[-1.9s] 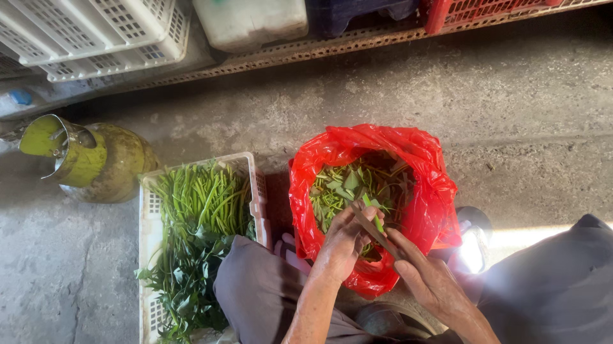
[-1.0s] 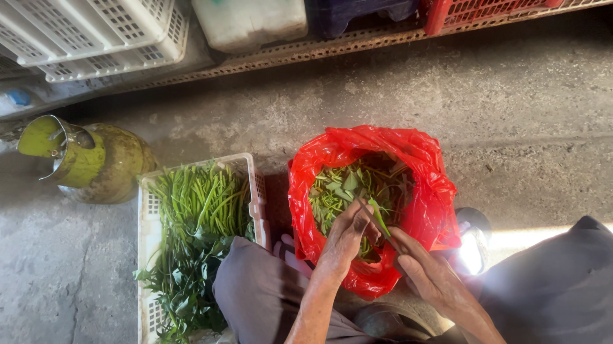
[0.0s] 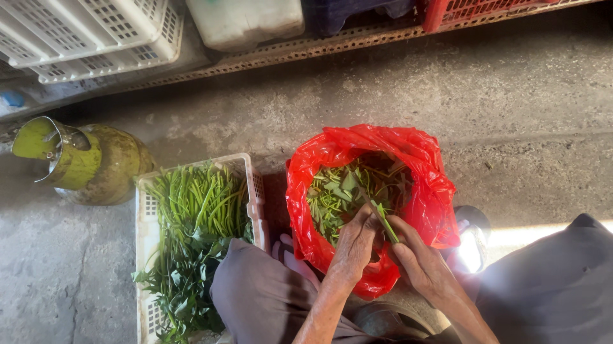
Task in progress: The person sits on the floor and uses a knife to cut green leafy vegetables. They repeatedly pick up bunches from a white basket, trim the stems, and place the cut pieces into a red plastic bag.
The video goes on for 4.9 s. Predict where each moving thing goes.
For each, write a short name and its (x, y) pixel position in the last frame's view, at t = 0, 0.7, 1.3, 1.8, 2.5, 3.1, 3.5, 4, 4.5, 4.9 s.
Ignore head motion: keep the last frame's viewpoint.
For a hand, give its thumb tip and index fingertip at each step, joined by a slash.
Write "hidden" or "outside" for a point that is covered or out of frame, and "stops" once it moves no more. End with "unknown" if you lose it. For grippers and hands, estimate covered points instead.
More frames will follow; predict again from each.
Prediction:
large kitchen knife: (387, 231) (384, 230) (374, 228) (392, 207) (407, 206) (406, 218) (410, 217) (403, 212) (400, 240) (412, 229)
short green stem bundle: (384, 220) (375, 212) (366, 212) hidden hidden hidden hidden hidden hidden hidden
short green stalk piece: hidden hidden hidden hidden hidden hidden hidden (356, 220) (379, 218) (371, 220)
left hand: (378, 211)/(385, 219) (369, 215)/(369, 211) (360, 216)/(359, 211) (353, 206)/(351, 210) (318, 201)/(318, 194) (344, 220)/(346, 214) (348, 232)/(343, 216) (362, 224)/(355, 229) (378, 225)/(383, 227) (366, 224)/(379, 221)
right hand: (397, 245)/(394, 217) (391, 237)/(384, 214) (376, 227)/(363, 213) (391, 220)/(398, 190) (408, 219)/(413, 198) (416, 238)/(414, 212) (421, 241)/(416, 216) (413, 228)/(407, 209) (420, 268)/(405, 235) (427, 248)/(408, 229)

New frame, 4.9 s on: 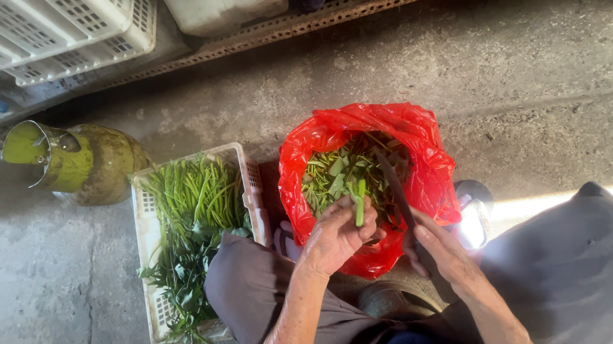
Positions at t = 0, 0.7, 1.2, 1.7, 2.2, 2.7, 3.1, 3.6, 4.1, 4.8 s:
large kitchen knife: (404, 208) (361, 229) (405, 176) (398, 195) (365, 232) (384, 205) (401, 184) (400, 190) (398, 186) (413, 199)
small leafy sprig: hidden hidden hidden hidden hidden hidden hidden hidden (336, 176) (379, 199)
left hand: (354, 208)/(367, 203) (320, 183)/(316, 167) (307, 201)/(281, 172) (295, 203)/(269, 172) (294, 201)/(277, 172) (298, 198)/(281, 170) (309, 177)/(310, 168) (339, 157)/(332, 157) (329, 176)/(336, 172) (370, 211)/(372, 198)
right hand: (419, 226)/(401, 208) (374, 237)/(368, 219) (410, 198)/(412, 180) (399, 208)/(402, 191) (368, 246)/(361, 225) (392, 223)/(388, 203) (413, 209)/(413, 190) (417, 216)/(417, 198) (406, 199)/(403, 179) (429, 219)/(400, 207)

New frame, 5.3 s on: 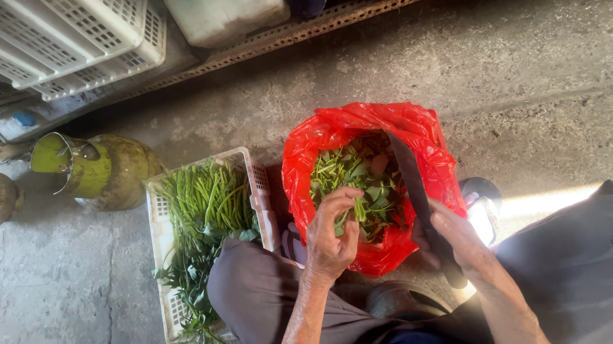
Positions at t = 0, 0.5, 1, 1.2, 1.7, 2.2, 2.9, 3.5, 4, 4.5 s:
large kitchen knife: (419, 199) (423, 194) (441, 183) (425, 181) (447, 184) (448, 188) (424, 185) (418, 190) (418, 192) (418, 197)
handful of cut greens: hidden hidden hidden hidden hidden hidden (355, 173) (349, 189) (349, 190) hidden
left hand: (352, 215)/(352, 202) (342, 192)/(348, 179) (393, 208)/(393, 177) (376, 203)/(377, 189) (318, 186)/(308, 171) (384, 180)/(381, 156) (358, 181)/(356, 178) (338, 177)/(357, 176) (348, 188)/(363, 183) (370, 197)/(364, 180)
right hand: (438, 213)/(407, 214) (431, 210)/(413, 194) (449, 201)/(434, 181) (432, 205)/(427, 189) (445, 187)/(448, 177) (449, 191)/(453, 178) (428, 195)/(425, 190) (443, 212)/(426, 192) (445, 215)/(427, 193) (432, 215)/(426, 199)

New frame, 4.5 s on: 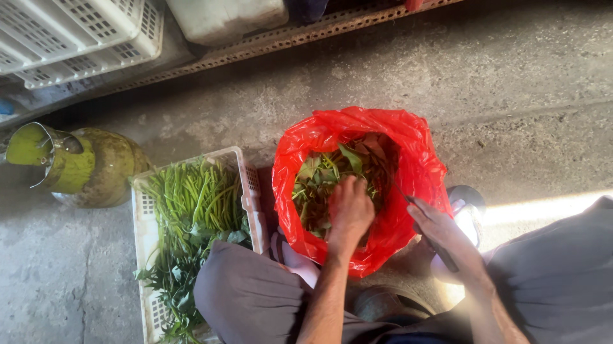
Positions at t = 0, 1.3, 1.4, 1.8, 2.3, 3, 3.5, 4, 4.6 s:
large kitchen knife: (412, 204) (430, 188) (431, 186) (431, 187) (413, 197) (415, 195) (368, 223) (393, 201) (371, 217)
left hand: (365, 201)/(359, 185) (370, 198)/(368, 189) (376, 187)/(373, 183) (385, 185)/(379, 176) (359, 192)/(369, 191) (372, 197)/(363, 196) (340, 190)/(337, 187) (229, 208)/(231, 202) (274, 190)/(274, 180)
right hand: (425, 221)/(419, 206) (435, 203)/(434, 189) (436, 202)/(434, 188) (437, 203)/(432, 187) (417, 203)/(410, 191) (422, 208)/(407, 204) (372, 234)/(370, 220) (389, 216)/(391, 203) (369, 226)/(370, 208)

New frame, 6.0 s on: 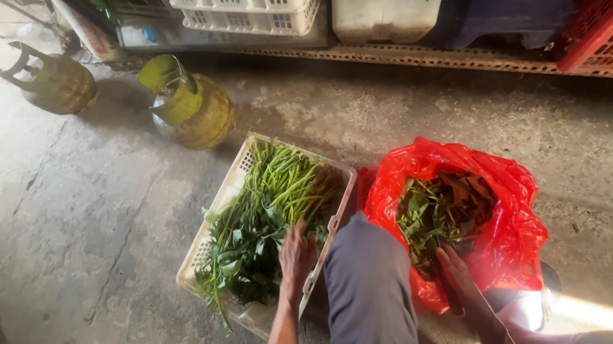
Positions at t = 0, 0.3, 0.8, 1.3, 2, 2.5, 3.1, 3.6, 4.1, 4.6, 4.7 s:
large kitchen knife: (443, 256) (446, 253) (448, 259) (448, 257) (449, 243) (476, 243) outside outside (611, 178) (574, 182) (578, 181)
bunch of long water spinach: hidden hidden (276, 217) (285, 216) (193, 197) (431, 192) (476, 218) (504, 240) (507, 245) (504, 248) (505, 249)
left hand: (313, 237)/(298, 218) (308, 215)/(287, 189) (282, 208)/(275, 202) (300, 213)/(290, 207) (190, 170)/(194, 170) (448, 169)/(454, 172) (502, 207)/(501, 209) (528, 245)/(522, 239) (542, 234)/(538, 241) (546, 252)/(542, 259) (545, 252)/(543, 260)
right hand: (438, 247)/(430, 241) (442, 250)/(433, 245) (444, 247)/(437, 243) (446, 249)/(442, 243) (452, 253)/(448, 238) (485, 270)/(484, 251) (588, 255)/(576, 218) outside/(605, 161) (588, 199)/(562, 192) (557, 206)/(541, 179) (556, 206)/(541, 178)

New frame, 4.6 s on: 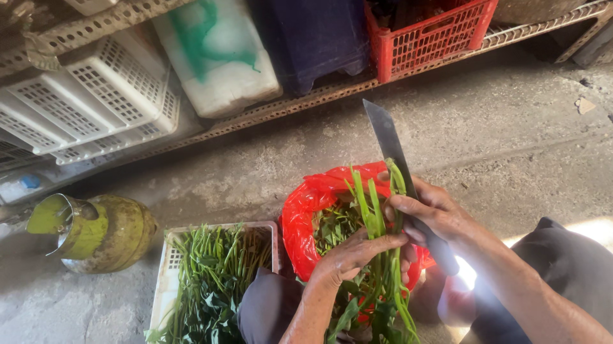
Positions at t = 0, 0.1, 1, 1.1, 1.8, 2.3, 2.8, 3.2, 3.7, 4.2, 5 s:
large kitchen knife: (401, 175) (402, 174) (416, 166) (403, 172) (392, 183) (392, 175) (388, 176) (388, 185) (397, 174) (420, 162) (401, 169)
bunch of long water spinach: (383, 247) (384, 248) (395, 253) (389, 256) (390, 253) (390, 249) (390, 253) (392, 254) (389, 251) (392, 244) (386, 245)
left hand: (403, 238)/(411, 241) (404, 238)/(412, 242) (399, 249)/(408, 243) (401, 250)/(410, 248) (406, 240)/(408, 238) (381, 211)/(389, 208) (369, 216)/(373, 217) (379, 224)/(372, 238) (376, 217)/(371, 233) (367, 214)/(375, 205) (396, 220)/(391, 194)
right hand: (397, 199)/(386, 180) (396, 200)/(384, 179) (399, 198)/(396, 164) (394, 204)/(389, 165) (381, 209)/(380, 171) (381, 204)/(380, 172) (380, 202)/(379, 171) (378, 209)/(373, 179) (385, 203)/(384, 174) (403, 185)/(406, 151) (383, 197)/(385, 180)

